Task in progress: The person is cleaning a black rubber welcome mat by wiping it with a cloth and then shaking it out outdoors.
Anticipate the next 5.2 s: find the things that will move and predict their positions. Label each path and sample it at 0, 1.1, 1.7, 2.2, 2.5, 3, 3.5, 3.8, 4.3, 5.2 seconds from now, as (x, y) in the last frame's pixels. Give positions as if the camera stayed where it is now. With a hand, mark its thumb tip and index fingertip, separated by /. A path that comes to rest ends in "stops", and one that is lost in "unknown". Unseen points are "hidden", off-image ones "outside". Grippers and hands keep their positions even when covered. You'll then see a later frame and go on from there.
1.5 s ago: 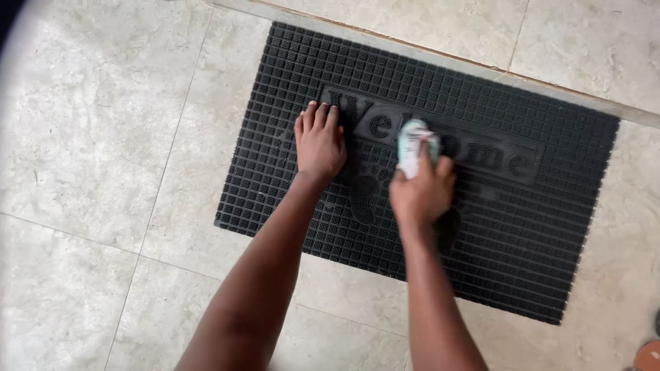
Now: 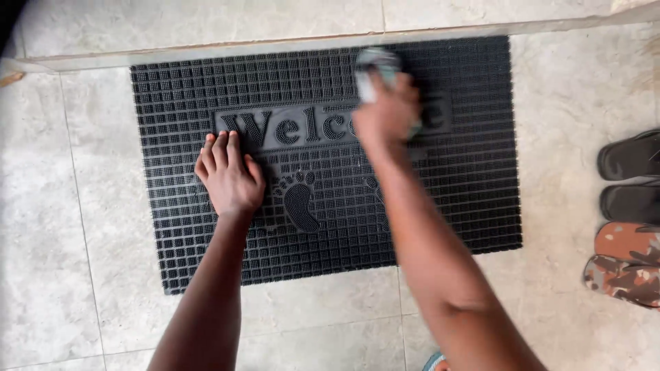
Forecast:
black rubber welcome mat: (332, 163) (332, 163) (332, 163) (332, 163) (332, 163) (332, 163) (332, 163) (332, 163) (332, 163) (336, 180)
teal and white striped cloth: (379, 80) (397, 64) (357, 115) (460, 112) (387, 225) (464, 129) (450, 135) (469, 106) (227, 207) (501, 141)
left hand: (248, 155)/(231, 132) (326, 110)/(297, 89) (327, 110)/(301, 86) (327, 107)/(299, 84) (328, 109)/(300, 86) (325, 110)/(297, 87) (319, 123)/(294, 95) (251, 199)/(227, 149) (198, 181)/(178, 153) (164, 187)/(149, 182)
right hand: (367, 106)/(373, 70) (404, 76)/(399, 70) (363, 136)/(349, 119) (465, 148)/(453, 128) (403, 242)/(390, 234) (462, 162)/(454, 136) (463, 147)/(476, 133) (463, 139)/(476, 105) (231, 239)/(216, 221) (506, 133)/(526, 107)

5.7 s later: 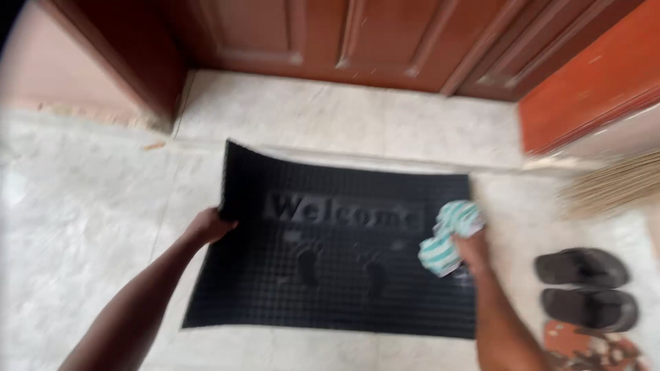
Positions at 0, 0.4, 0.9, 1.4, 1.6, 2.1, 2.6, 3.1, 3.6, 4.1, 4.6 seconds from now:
black rubber welcome mat: (340, 249) (367, 234) (288, 252) (298, 314) (299, 305) (286, 307) (266, 310) (188, 356) (155, 360) outside outside
teal and white striped cloth: (451, 237) (449, 210) (378, 197) (328, 226) (316, 223) (274, 216) (246, 212) (196, 203) (171, 314) (35, 344) (86, 352)
left hand: (237, 221)/(231, 216) (264, 187)/(262, 179) (102, 265)/(113, 244) outside (178, 367)/(171, 370) outside outside outside outside outside outside
right hand: (456, 229)/(468, 215) (457, 210)/(484, 186) (390, 199)/(406, 156) (337, 216)/(332, 181) (325, 215)/(310, 178) (283, 204)/(262, 174) (234, 198)/(211, 175) (189, 193)/(160, 180) (201, 310)/(166, 316) (99, 339)/(64, 346) (120, 338)/(93, 323)

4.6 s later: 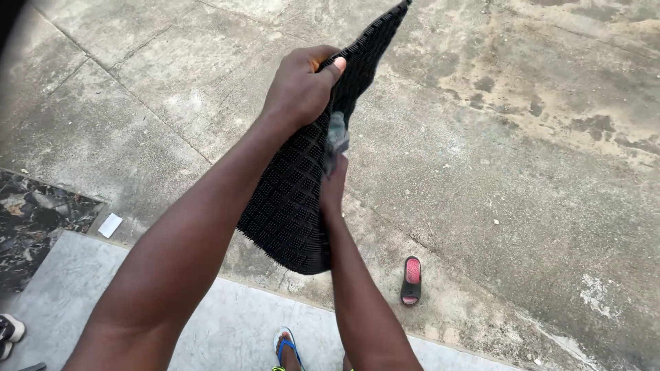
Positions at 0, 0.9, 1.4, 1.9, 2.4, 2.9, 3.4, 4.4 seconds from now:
black rubber welcome mat: (304, 170) (261, 197) (375, 154) (345, 220) (267, 222) (236, 238) (227, 241) (288, 280)
teal and white striped cloth: (336, 139) (284, 83) (445, 68) (441, 232) (393, 277) (288, 234) (250, 207) (335, 276)
left hand: (341, 61)/(342, 55) (266, 72)/(278, 78) (401, 76)/(404, 71) (368, 147)/(373, 141) (265, 136)/(265, 122) (258, 149)/(262, 139) (256, 168)/(265, 151) (320, 221)/(319, 203)
right hand: (335, 162)/(356, 149) (275, 136)/(285, 105) (416, 119)/(432, 77) (418, 260)/(435, 238) (398, 256)/(403, 249) (316, 228)/(322, 208) (258, 220)/(259, 208) (302, 310)/(323, 278)

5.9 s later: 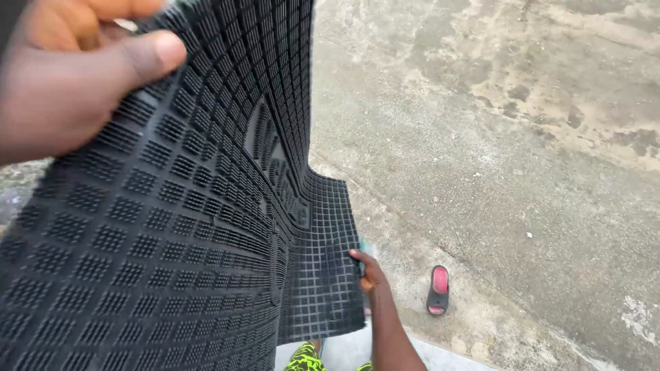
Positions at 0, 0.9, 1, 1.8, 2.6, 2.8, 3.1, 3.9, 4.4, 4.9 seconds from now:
black rubber welcome mat: (242, 206) (220, 263) (262, 242) outside outside outside outside outside outside outside
teal and white striped cloth: (364, 258) (395, 259) (423, 259) outside hidden hidden outside outside outside outside
left hand: (165, 52)/(172, 40) (171, 161)/(170, 147) (223, 142)/(217, 129) outside outside outside outside outside outside outside
right hand: (349, 252)/(344, 248) (363, 264)/(391, 267) (392, 260)/(417, 268) outside unknown

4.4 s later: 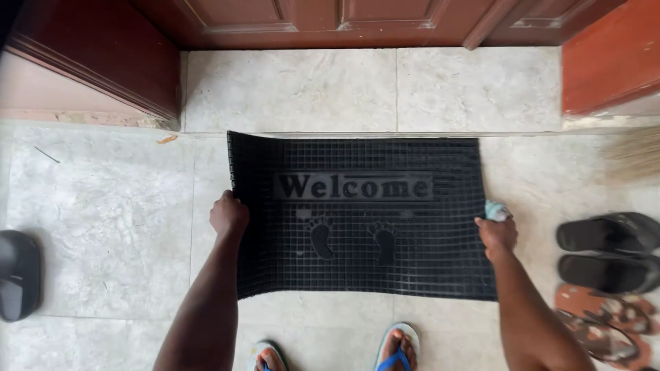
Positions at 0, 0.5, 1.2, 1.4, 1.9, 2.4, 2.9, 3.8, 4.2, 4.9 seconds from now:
black rubber welcome mat: (356, 216) (358, 205) (352, 192) stops
teal and white striped cloth: (497, 212) (518, 193) (408, 167) (400, 160) (449, 160) (455, 170) (330, 211) (317, 175) (432, 159) (412, 147)
left hand: (236, 198)/(233, 197) (260, 204)/(228, 184) (310, 209)/(273, 181) (317, 210)/(280, 181) (325, 209)/(289, 179) (325, 208)/(288, 179) (315, 206)/(284, 181) (314, 206)/(289, 182) (316, 197)/(288, 179) (308, 177)/(288, 165)
right hand: (475, 217)/(498, 215) (517, 187)/(529, 174) (378, 189)/(406, 164) (370, 186)/(371, 162) (410, 185)/(407, 173) (448, 180)/(462, 176) (341, 234)/(334, 222) (307, 195)/(304, 174) (423, 172)/(429, 150) (411, 164)/(408, 148)

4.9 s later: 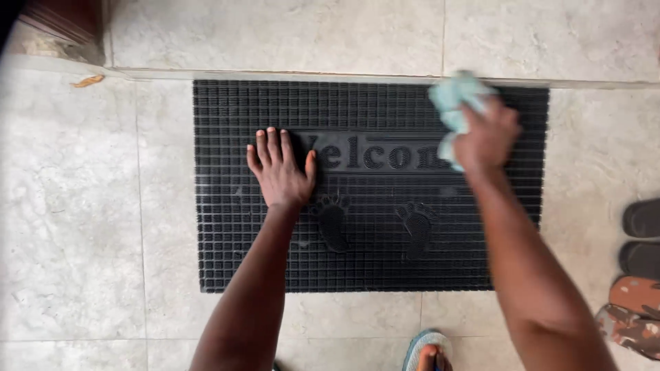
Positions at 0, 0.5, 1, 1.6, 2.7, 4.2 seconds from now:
teal and white striped cloth: (461, 108) (275, 94) (562, 154) (360, 168) (556, 235) (320, 114)
left hand: (312, 150)/(280, 128) (312, 149)/(280, 122) (326, 143)/(292, 123) (333, 140)/(296, 121) (327, 139)/(291, 121) (206, 189)/(173, 167)
right hand: (455, 133)/(456, 110) (287, 130)/(278, 115) (545, 177)/(560, 157) (361, 200)/(363, 181) (515, 250)/(537, 237) (304, 152)/(298, 124)

